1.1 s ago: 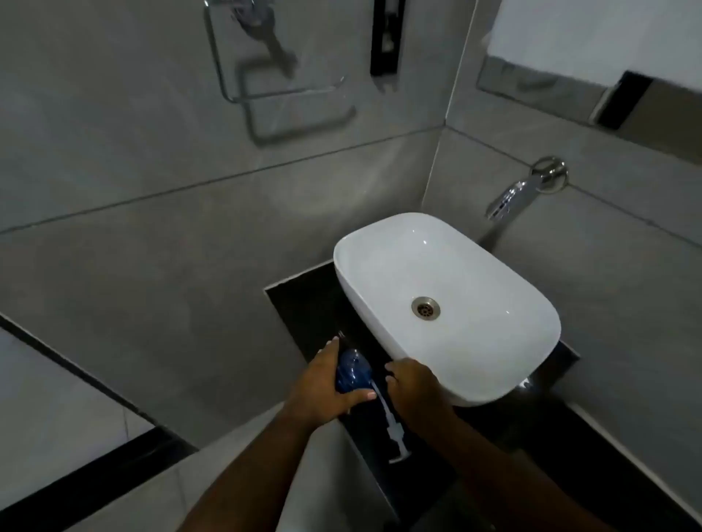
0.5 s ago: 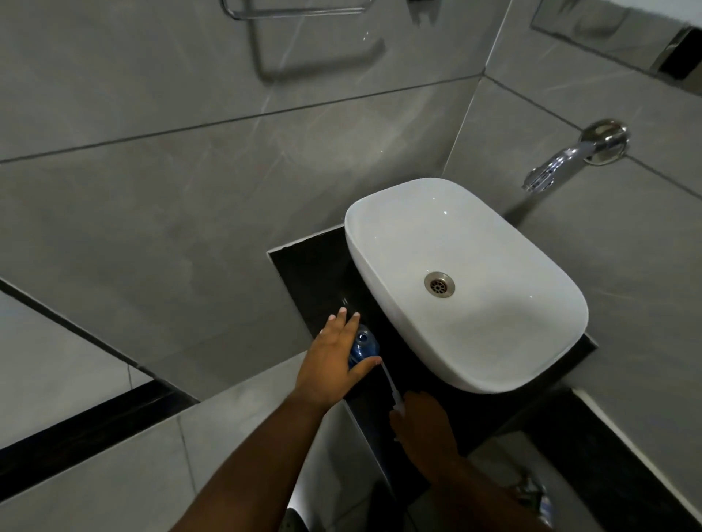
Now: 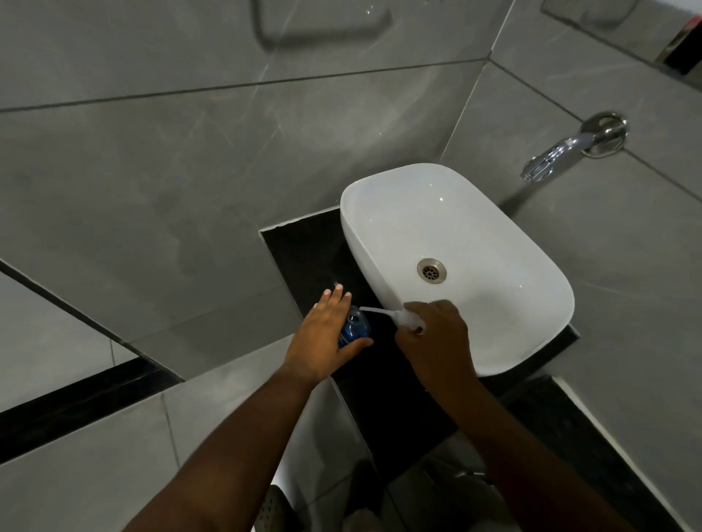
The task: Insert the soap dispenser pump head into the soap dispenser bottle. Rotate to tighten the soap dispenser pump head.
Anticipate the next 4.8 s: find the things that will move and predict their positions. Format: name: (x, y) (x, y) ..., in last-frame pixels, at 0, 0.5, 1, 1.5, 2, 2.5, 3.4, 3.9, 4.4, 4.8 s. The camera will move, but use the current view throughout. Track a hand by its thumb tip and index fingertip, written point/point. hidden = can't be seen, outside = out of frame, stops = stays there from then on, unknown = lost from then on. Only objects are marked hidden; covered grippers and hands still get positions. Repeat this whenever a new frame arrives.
white pump head with tube: (406, 319) (400, 296) (356, 315) (355, 315) (355, 312) stops
right hand: (400, 325)/(408, 305) (393, 303)/(394, 284) (348, 321)/(355, 303) (352, 321)/(358, 312) (350, 322)/(353, 309) (346, 321)/(355, 309) (352, 324)/(352, 311) (350, 323)/(354, 305) (349, 319)/(349, 310) (351, 325)/(357, 315)

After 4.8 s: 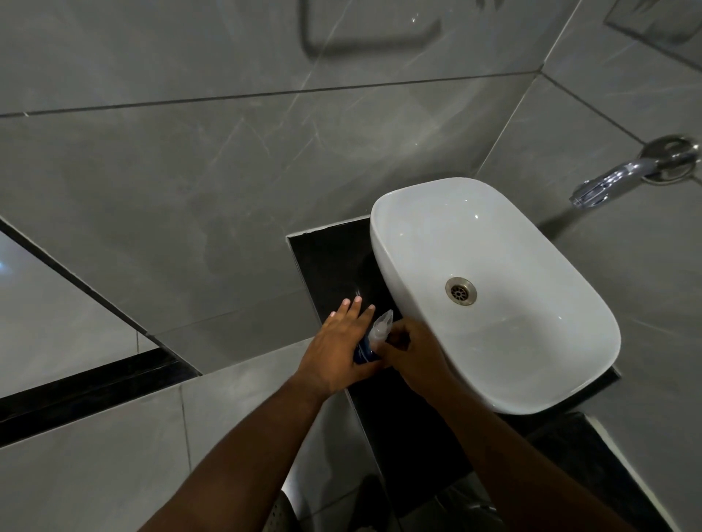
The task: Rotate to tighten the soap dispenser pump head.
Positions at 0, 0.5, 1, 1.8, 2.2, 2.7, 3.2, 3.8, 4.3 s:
blue soap dispenser bottle: (365, 350) (365, 349) (364, 347) (362, 348) (362, 345) (369, 347) (371, 347) (362, 332) (327, 257)
white pump head with tube: (381, 328) (382, 328) (380, 329) (380, 328) (380, 329) (381, 323) (378, 332) (372, 318) (331, 240)
left hand: (386, 360)/(371, 303) (388, 361)/(372, 304) (383, 361)/(374, 303) (383, 362)/(377, 306) (381, 360)/(379, 306) (387, 363)/(379, 306) (390, 363)/(385, 306) (383, 348)/(367, 310) (344, 268)/(331, 237)
right hand: (374, 343)/(380, 333) (375, 339)/(374, 326) (373, 339)/(375, 343) (372, 338)/(375, 324) (367, 337)/(369, 330) (372, 317)/(387, 335) (390, 331)/(378, 327) (381, 326)/(373, 314) (344, 253)/(340, 249)

